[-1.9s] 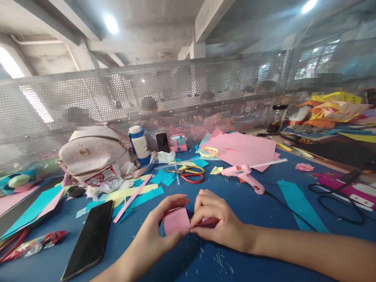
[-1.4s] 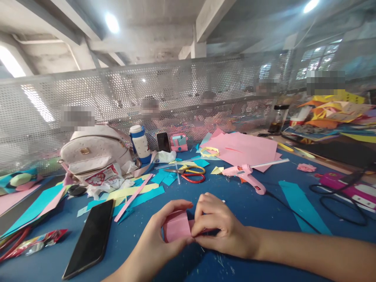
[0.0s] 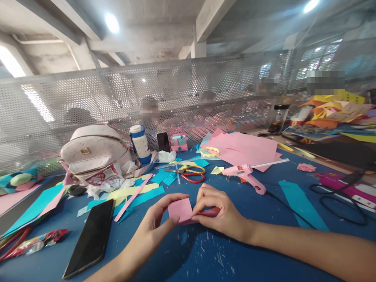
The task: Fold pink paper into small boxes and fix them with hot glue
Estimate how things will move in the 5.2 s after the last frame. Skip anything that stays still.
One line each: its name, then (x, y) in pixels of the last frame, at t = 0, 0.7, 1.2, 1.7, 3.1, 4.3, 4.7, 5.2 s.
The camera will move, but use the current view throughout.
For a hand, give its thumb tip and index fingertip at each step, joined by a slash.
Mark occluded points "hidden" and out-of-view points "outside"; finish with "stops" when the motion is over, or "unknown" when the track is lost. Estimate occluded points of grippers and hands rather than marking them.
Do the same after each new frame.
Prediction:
folded pink paper box: (182, 211) (182, 215) (182, 214) (182, 213) (181, 215) (184, 222) (182, 213) (184, 209)
left hand: (183, 211)/(187, 197) (187, 215)/(189, 203) (184, 218)/(191, 200) (183, 220)/(191, 198) (185, 221)/(192, 204) (184, 223)/(197, 211) (179, 220)/(187, 211) (179, 215)/(181, 220)
right hand: (191, 217)/(194, 218) (191, 226)/(194, 226) (192, 218)/(194, 219) (192, 214)/(193, 215) (192, 220)/(193, 219) (191, 224)/(193, 224) (192, 219)/(193, 219) (192, 215)/(194, 217)

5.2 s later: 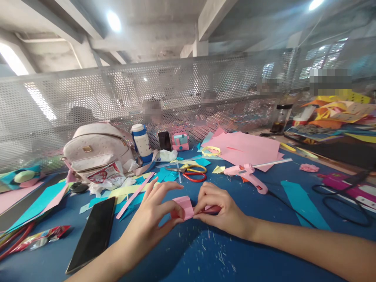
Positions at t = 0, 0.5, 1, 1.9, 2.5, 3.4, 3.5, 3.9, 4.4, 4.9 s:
folded pink paper box: (185, 208) (186, 204) (185, 202) (186, 199) (187, 198) (195, 235) (198, 238) (203, 248) (196, 237) (199, 228)
left hand: (180, 213)/(182, 218) (178, 210)/(179, 213) (176, 207)/(177, 211) (181, 213)/(182, 218) (182, 238)/(192, 230) (181, 211)/(191, 194) (181, 212)/(194, 195) (184, 222)/(200, 206) (181, 206)/(191, 200) (182, 198)/(187, 205)
right hand: (194, 214)/(195, 215) (193, 208)/(195, 208) (194, 206)/(195, 207) (194, 204)/(197, 205) (194, 206)/(197, 208) (210, 219)/(178, 221) (213, 216)/(179, 221) (216, 222)/(176, 236) (210, 203)/(173, 224) (203, 199)/(183, 217)

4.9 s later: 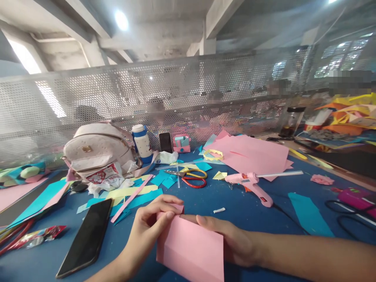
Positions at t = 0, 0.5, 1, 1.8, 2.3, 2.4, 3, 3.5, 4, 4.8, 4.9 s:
folded pink paper box: (191, 248) (194, 252) (193, 252) (194, 255) (192, 265) (192, 266) (191, 264) (191, 268) (189, 266) (189, 243) (190, 238)
left hand: (175, 210)/(181, 218) (179, 208)/(183, 196) (177, 205)/(186, 201) (173, 208)/(177, 199) (171, 209)/(167, 220) (170, 210)/(165, 220) (172, 212)/(163, 220) (170, 216)/(162, 223) (171, 241)/(164, 247) (166, 208)/(175, 207) (167, 209)/(176, 205)
right hand: (197, 216)/(175, 233) (201, 218)/(169, 227) (199, 211)/(170, 219) (202, 247)/(172, 232) (204, 266)/(171, 237) (203, 264)/(172, 234) (200, 257)/(176, 229) (201, 262)/(173, 237) (200, 254)/(172, 228) (200, 235)/(174, 214) (201, 233)/(176, 214)

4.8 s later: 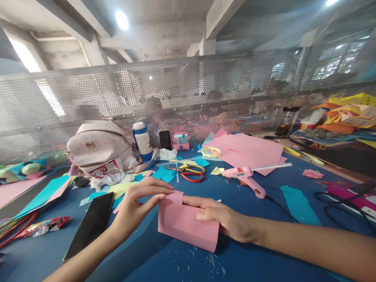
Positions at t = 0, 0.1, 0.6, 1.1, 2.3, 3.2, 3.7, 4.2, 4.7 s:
folded pink paper box: (187, 223) (188, 220) (191, 221) (194, 221) (179, 202) (179, 202) (182, 206) (181, 207) (183, 214)
left hand: (166, 194)/(174, 194) (167, 196)/(176, 192) (176, 200)/(181, 188) (170, 191)/(188, 194) (184, 216)/(178, 181) (180, 207)/(176, 180) (178, 206)/(176, 182) (178, 205)/(177, 183) (179, 208)/(173, 200)
right hand: (197, 216)/(174, 200) (198, 215)/(175, 200) (198, 221)/(171, 209) (201, 214)/(173, 212) (188, 219)/(177, 221) (189, 210)/(190, 226) (191, 198)/(202, 216) (190, 207)/(190, 223) (187, 213)/(176, 217)

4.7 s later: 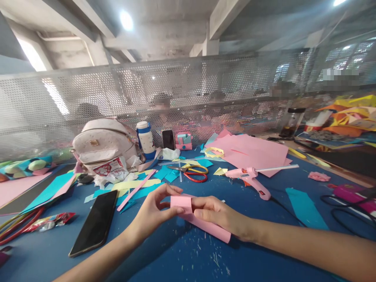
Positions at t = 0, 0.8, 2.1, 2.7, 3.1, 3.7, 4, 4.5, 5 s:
folded pink paper box: (188, 213) (185, 214) (191, 207) (195, 227) (199, 221) (199, 217) (200, 217) (202, 232) (199, 221)
left hand: (184, 208)/(178, 199) (188, 218)/(183, 206) (180, 198)/(186, 182) (189, 221)/(190, 201) (184, 207)/(187, 193) (177, 211)/(185, 190) (178, 210)/(186, 191) (188, 216)/(192, 202) (188, 223)/(190, 193)
right hand: (193, 212)/(181, 216) (196, 223)/(185, 231) (197, 205)/(179, 196) (196, 223)/(182, 226) (199, 208)/(180, 209) (199, 206)/(178, 201) (200, 205)/(179, 200) (199, 220)/(175, 214) (205, 202)/(176, 205)

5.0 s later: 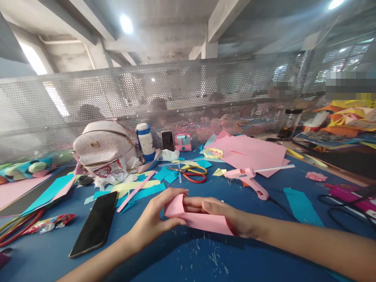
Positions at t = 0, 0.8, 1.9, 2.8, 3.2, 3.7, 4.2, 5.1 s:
folded pink paper box: (197, 220) (182, 188) (185, 178) (194, 197) (188, 196) (182, 183) (180, 185) (180, 188)
left hand: (187, 223)/(189, 193) (171, 193)/(175, 184) (177, 203)/(166, 175) (185, 225)/(176, 182) (184, 216)/(184, 195) (175, 199)/(178, 191) (180, 203)/(183, 200) (177, 203)/(182, 203)
right hand: (202, 201)/(175, 204) (194, 192)/(193, 196) (195, 190)/(192, 191) (195, 211)/(183, 200) (197, 198)/(185, 198) (195, 203)/(194, 176) (193, 202)/(189, 200) (194, 202)/(190, 201)

